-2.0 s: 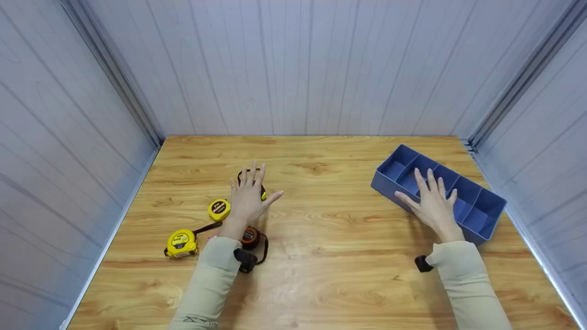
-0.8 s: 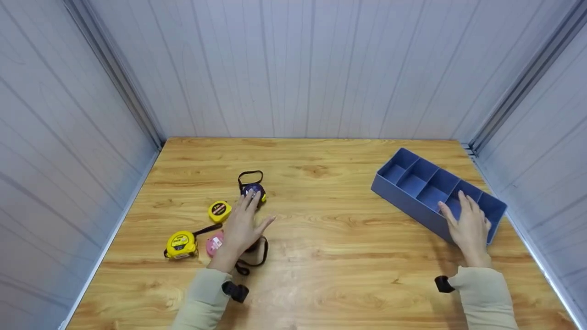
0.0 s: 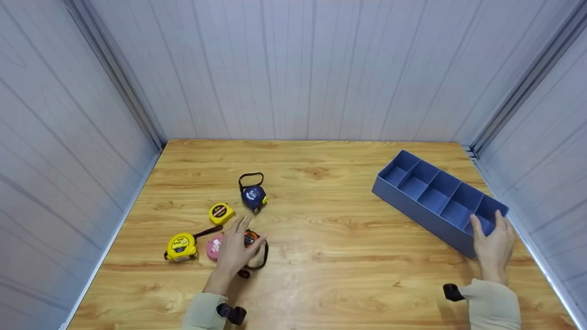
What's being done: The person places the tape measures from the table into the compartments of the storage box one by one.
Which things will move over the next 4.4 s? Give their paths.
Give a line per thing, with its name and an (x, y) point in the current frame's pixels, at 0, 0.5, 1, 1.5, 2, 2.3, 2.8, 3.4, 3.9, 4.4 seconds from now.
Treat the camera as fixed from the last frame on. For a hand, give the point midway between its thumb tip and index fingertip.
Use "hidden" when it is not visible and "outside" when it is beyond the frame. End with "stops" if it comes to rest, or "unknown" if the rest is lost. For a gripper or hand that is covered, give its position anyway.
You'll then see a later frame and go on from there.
blue storage box with compartments: (439, 200) (439, 200) (439, 200) (439, 200) (439, 200) (439, 200) (437, 201) (430, 203) (423, 203) (410, 204)
left hand: (255, 225) (253, 233) (253, 237) stops
right hand: (484, 212) (495, 221) (494, 227) (495, 235) (496, 236) (496, 235) (493, 235) (488, 234) (481, 233) (468, 230)

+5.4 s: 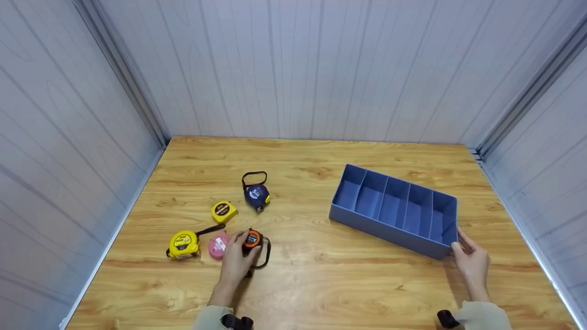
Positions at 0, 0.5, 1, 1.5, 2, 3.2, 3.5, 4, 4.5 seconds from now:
blue storage box with compartments: (393, 209) (382, 210) (373, 210) (364, 209) (357, 209) (346, 209) stops
right hand: (454, 233) (442, 230) (432, 227) (423, 225) (416, 222) (405, 220) stops

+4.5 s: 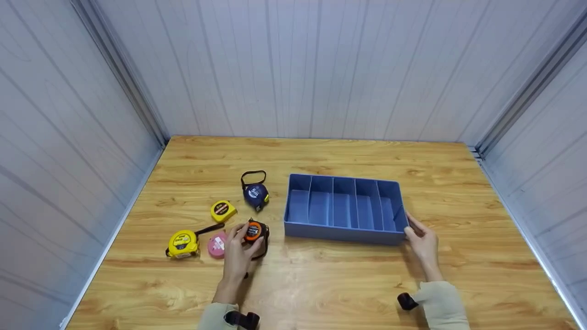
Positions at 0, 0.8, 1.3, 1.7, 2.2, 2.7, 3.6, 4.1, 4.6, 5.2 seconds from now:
orange and black tape measure: (255, 232) (267, 219) (275, 212) (283, 206) (291, 202) (298, 197) (300, 194) (301, 195) (302, 196) (302, 203)
left hand: (252, 228) (265, 216) (274, 209) (281, 204) (290, 199) (296, 194) (299, 190) (301, 190) (301, 195) (298, 199)

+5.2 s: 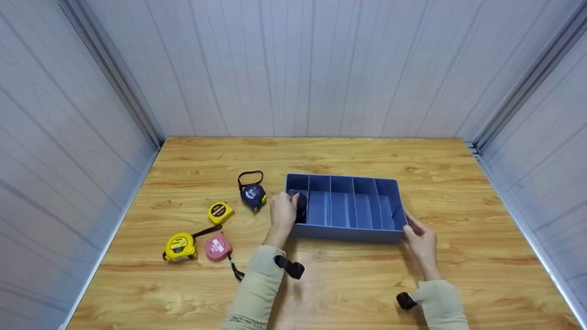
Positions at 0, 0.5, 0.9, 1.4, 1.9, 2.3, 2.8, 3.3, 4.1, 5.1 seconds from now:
left hand: (295, 199) (296, 195) (292, 191) (286, 188) (276, 189) (270, 189) (263, 190) (260, 190) (255, 190) (254, 192)

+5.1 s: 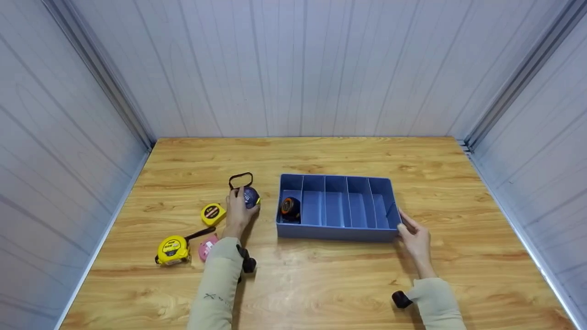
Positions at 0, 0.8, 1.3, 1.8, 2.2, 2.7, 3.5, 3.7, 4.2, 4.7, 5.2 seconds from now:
navy blue tape measure with yellow button: (249, 197) (253, 194) (256, 193) (265, 194) (275, 197) (287, 199) (303, 200) (306, 199) (309, 198) (312, 197) (314, 199)
left hand: (248, 193) (251, 190) (255, 189) (264, 191) (274, 193) (287, 194) (302, 195) (305, 195) (308, 193) (310, 192) (314, 194)

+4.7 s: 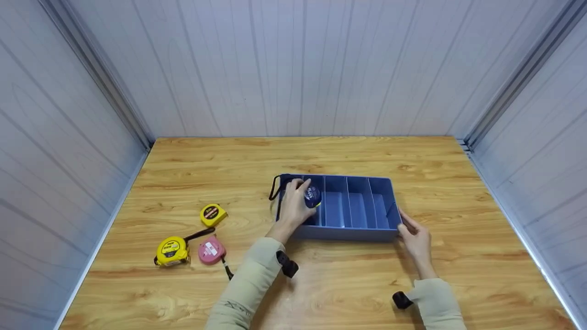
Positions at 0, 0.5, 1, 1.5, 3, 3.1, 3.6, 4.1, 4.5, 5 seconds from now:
left hand: (310, 192) (314, 194) (315, 200) (314, 200) (305, 198) (303, 200) (289, 205) (273, 212) (260, 219) (244, 229)

